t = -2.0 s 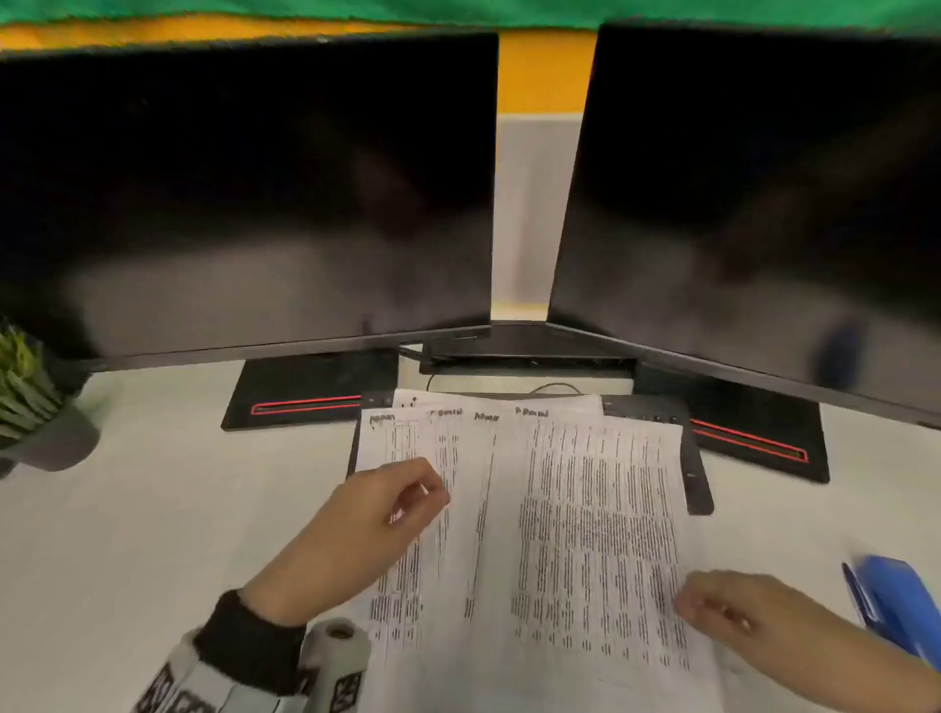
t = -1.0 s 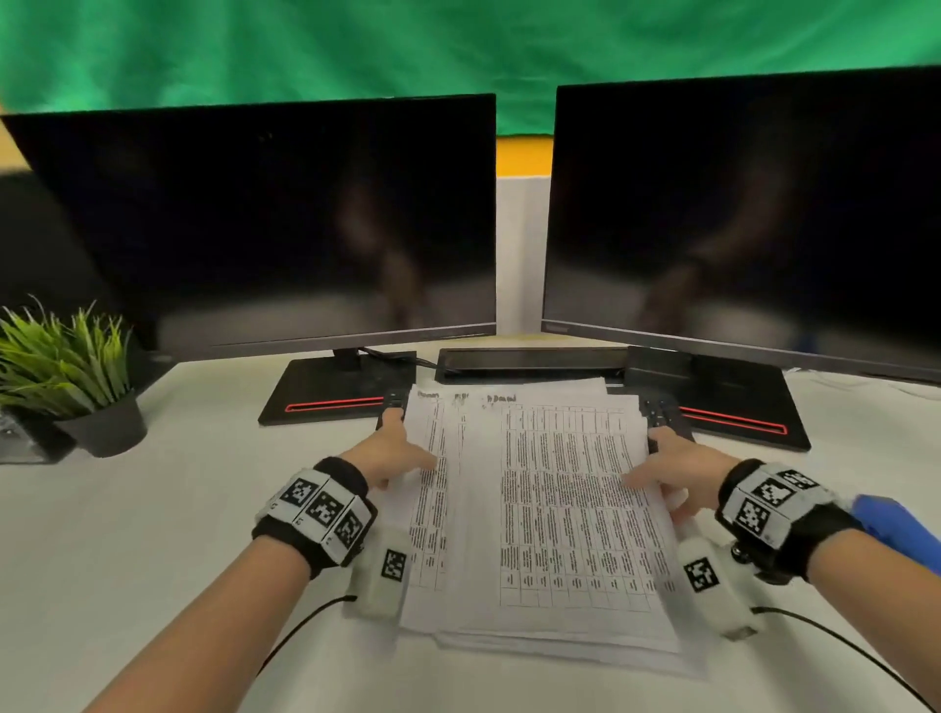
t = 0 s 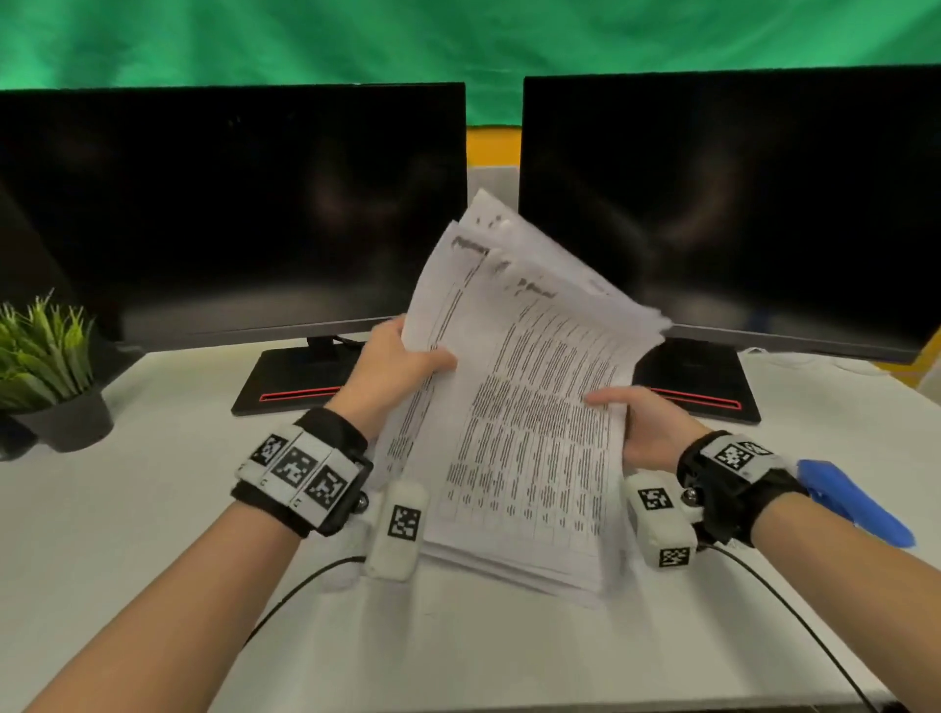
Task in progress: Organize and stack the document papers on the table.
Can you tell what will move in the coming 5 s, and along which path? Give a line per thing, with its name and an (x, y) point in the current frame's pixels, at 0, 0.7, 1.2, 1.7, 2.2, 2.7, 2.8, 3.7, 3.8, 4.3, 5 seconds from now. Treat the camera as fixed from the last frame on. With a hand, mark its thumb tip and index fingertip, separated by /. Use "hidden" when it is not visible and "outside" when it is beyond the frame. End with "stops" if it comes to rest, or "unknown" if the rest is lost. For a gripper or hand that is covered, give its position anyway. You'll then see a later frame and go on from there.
stack of printed papers: (515, 412) (521, 381) (505, 366) (543, 336) (546, 339) (513, 408) (512, 408) (513, 417) (515, 416) (525, 361) (535, 361)
left hand: (453, 354)/(454, 332) (452, 376)/(438, 339) (428, 350)/(415, 320) (468, 280)/(466, 256) (425, 291)/(370, 278) (407, 377)/(400, 353) (404, 347)/(389, 333) (387, 311)/(409, 311) (414, 304)/(426, 318) (530, 290)/(546, 265) (458, 349)/(446, 337)
right hand: (587, 407)/(575, 396) (571, 363)/(562, 328) (572, 310)/(557, 287) (570, 268)/(577, 144) (656, 314)/(647, 295) (606, 388)/(605, 364) (614, 364)/(627, 330) (613, 360)/(597, 325) (616, 349)/(598, 325) (649, 405)/(718, 353) (583, 350)/(571, 330)

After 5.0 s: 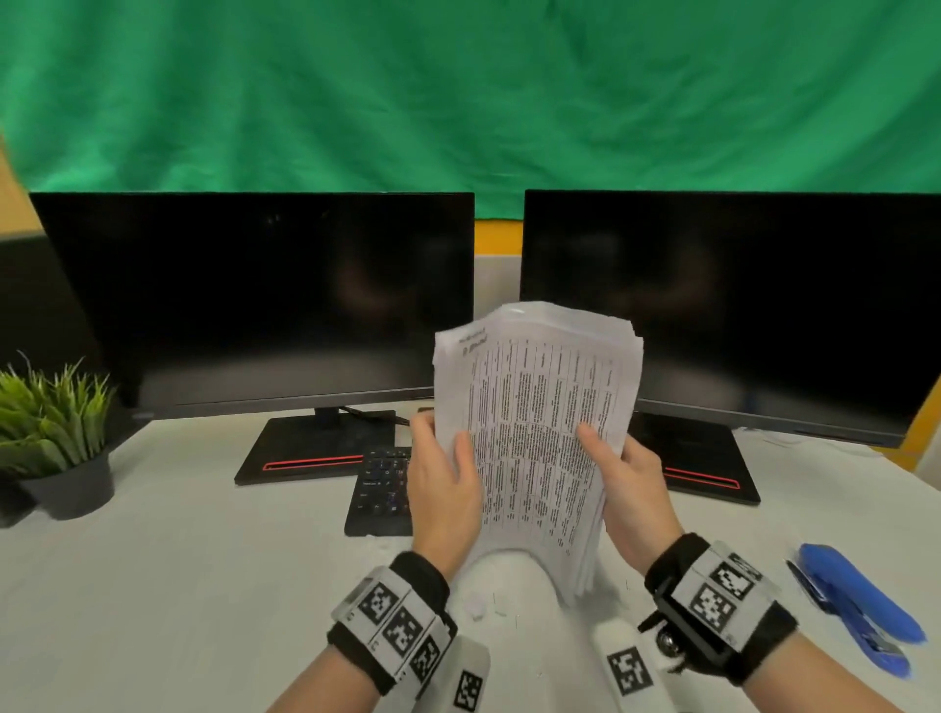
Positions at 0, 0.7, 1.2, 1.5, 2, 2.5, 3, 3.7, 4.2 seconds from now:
stack of printed papers: (537, 441) (525, 453) (531, 449) (531, 454) (528, 458) (530, 461) (527, 463) stops
left hand: (464, 427)/(453, 415) (459, 402)/(435, 382) (459, 392)/(459, 382) (465, 391)/(428, 337) (455, 370)/(464, 338) (456, 367)/(463, 340) (447, 337)/(438, 344) (453, 334)/(433, 337) (481, 369)/(435, 322)
right hand: (581, 431)/(570, 411) (592, 369)/(591, 316) (608, 365)/(601, 337) (593, 395)/(583, 336) (608, 374)/(616, 314) (598, 381)/(599, 370) (604, 360)/(597, 366) (616, 328)/(610, 360) (586, 377)/(585, 368)

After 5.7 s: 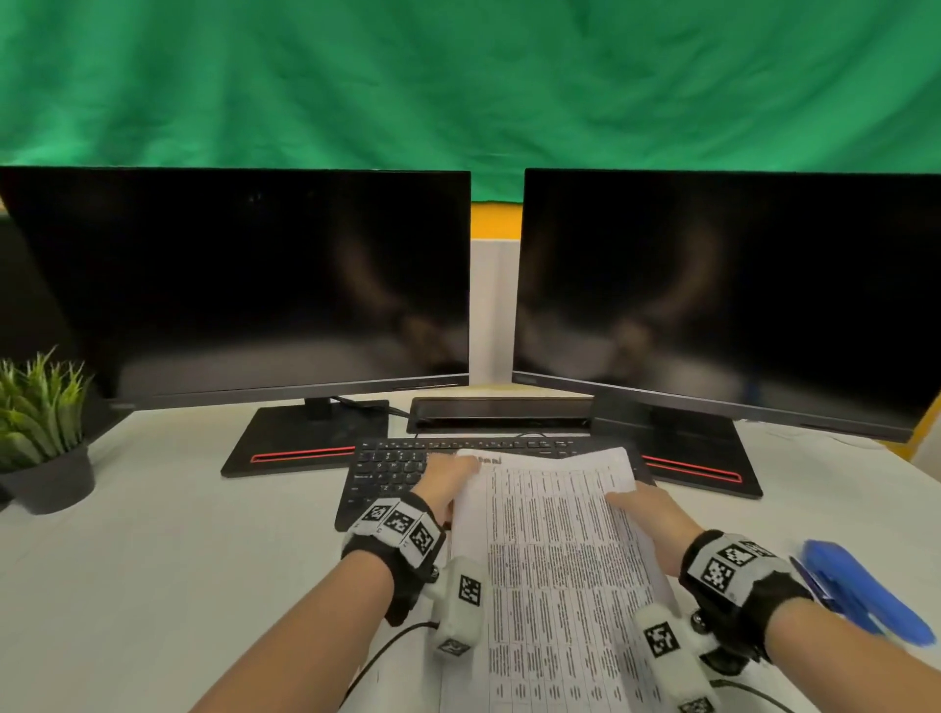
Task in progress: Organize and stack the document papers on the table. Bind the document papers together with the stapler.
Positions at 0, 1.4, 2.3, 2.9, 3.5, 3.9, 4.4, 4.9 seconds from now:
stack of printed papers: (556, 573) (545, 592) (551, 594) (533, 586) stops
blue stapler: (862, 591) (740, 498) (486, 431) (445, 431) (439, 427) stops
left hand: (482, 466)/(476, 466) (453, 494)/(457, 495) (456, 473)/(457, 464) (463, 474)/(448, 478) (472, 477)/(457, 464) (469, 484)/(467, 480) (472, 482)/(466, 480) (477, 483)/(469, 480)
right hand: (605, 501)/(596, 497) (719, 488)/(736, 500) (480, 403)/(506, 414) (434, 402)/(448, 416) (430, 398)/(443, 410) (422, 399)/(435, 411) (420, 404)/(432, 420) (422, 401)/(432, 420)

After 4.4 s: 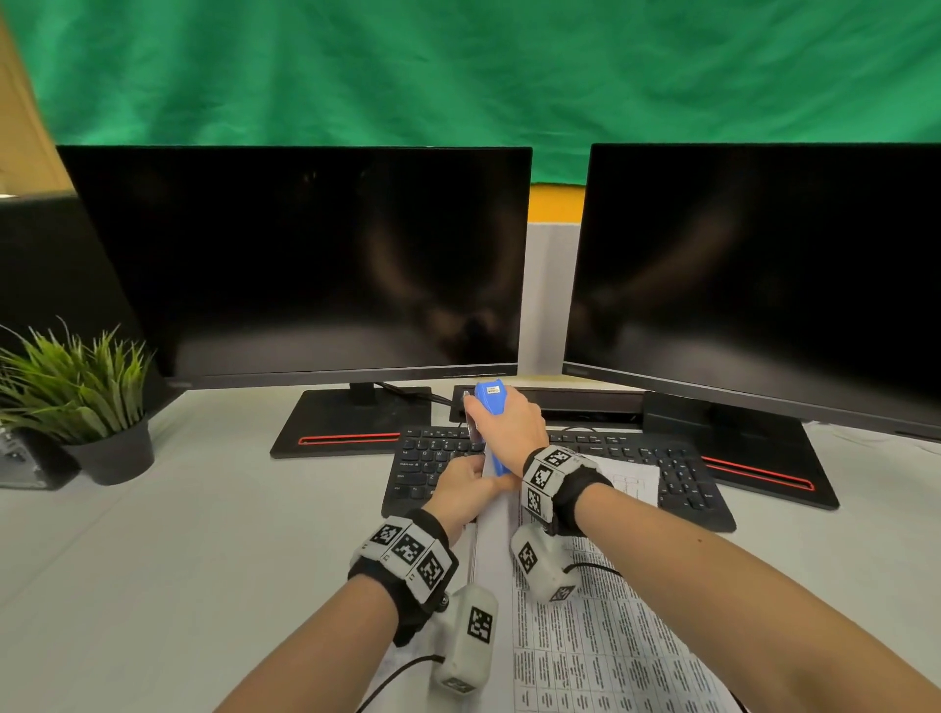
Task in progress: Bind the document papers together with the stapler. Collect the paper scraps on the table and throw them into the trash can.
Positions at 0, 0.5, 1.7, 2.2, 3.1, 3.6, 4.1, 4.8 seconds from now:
stack of printed papers: (591, 600) (596, 598) (406, 535) (302, 560) (151, 597) stops
blue stapler: (491, 420) (495, 421) (795, 496) outside outside stops
bunch of white paper scraps: (768, 640) (768, 640) (768, 640) (768, 640) (569, 585) (573, 611) (608, 620) (569, 613)
left hand: (524, 476)/(518, 474) (529, 478)/(520, 474) (355, 473)/(367, 465) unknown
right hand: (470, 393)/(480, 410) (472, 390)/(481, 410) (738, 450)/(762, 475) (869, 571)/(925, 579) (611, 528)/(586, 501) (595, 620)/(586, 582) (633, 621)/(635, 573) (640, 632)/(632, 568)

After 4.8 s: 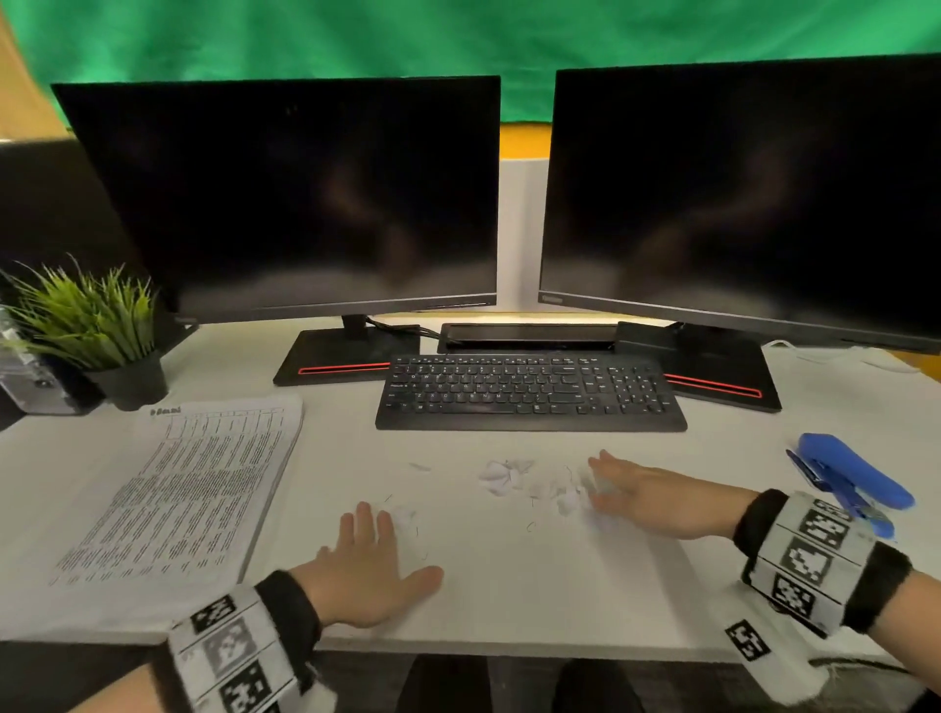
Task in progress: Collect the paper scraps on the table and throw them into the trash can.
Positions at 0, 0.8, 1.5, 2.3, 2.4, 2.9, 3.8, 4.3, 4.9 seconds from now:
bunch of white paper scraps: (532, 485) (531, 487) (545, 485) (544, 495) (544, 495) (524, 493) (546, 469) (642, 419) outside
left hand: (440, 570)/(384, 510) (510, 468)/(475, 437) (494, 481)/(482, 483) (343, 544)/(332, 510) (354, 584)/(342, 544) (495, 521)/(451, 432) (529, 477)/(534, 465) (620, 415)/(622, 411) outside
right hand: (590, 495)/(589, 454) (561, 498)/(578, 504) (551, 462)/(545, 438) (630, 511)/(630, 479) (615, 527)/(623, 509) (561, 548)/(556, 449) (565, 470)/(564, 464) (662, 429)/(669, 422) outside

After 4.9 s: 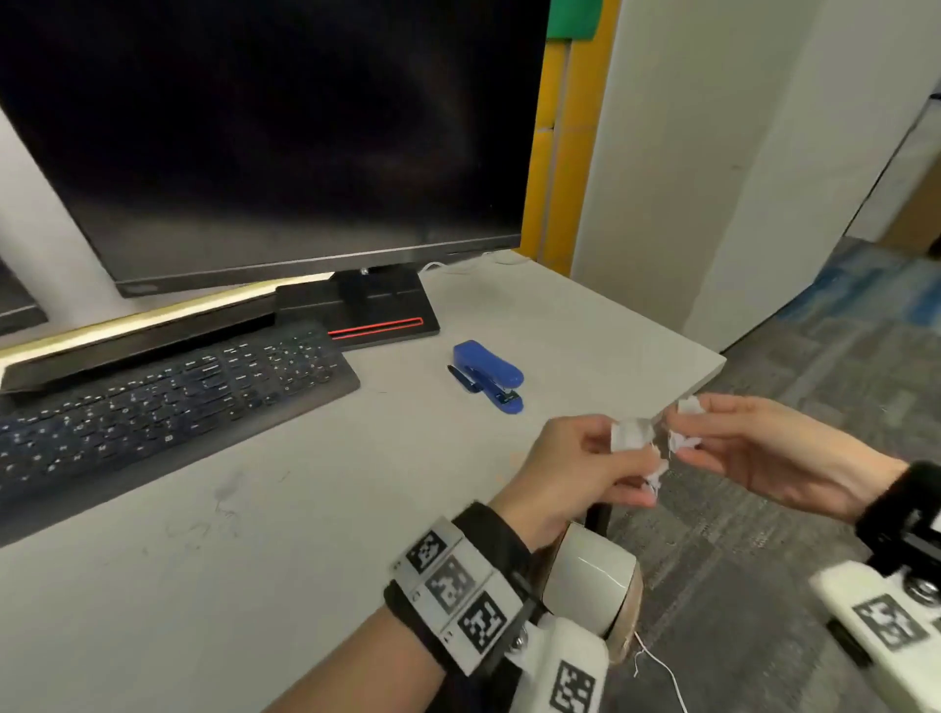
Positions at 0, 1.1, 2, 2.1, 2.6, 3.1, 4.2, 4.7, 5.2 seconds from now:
tiny leftover paper bits: (218, 507) (218, 507) (218, 507) (218, 507) (218, 507) (218, 507) (158, 588) (197, 588) (189, 603)
white swing lid of trash can: (588, 576) (605, 560) (610, 543) (613, 536) (578, 601) stops
right hand: (672, 420)/(662, 416) (586, 586)/(577, 589) (597, 565)/(594, 575) (615, 561)/(618, 569) (492, 410)/(481, 427) (332, 456)/(357, 435) (242, 567)/(269, 552) (261, 601)/(269, 563) (227, 600)/(238, 594)

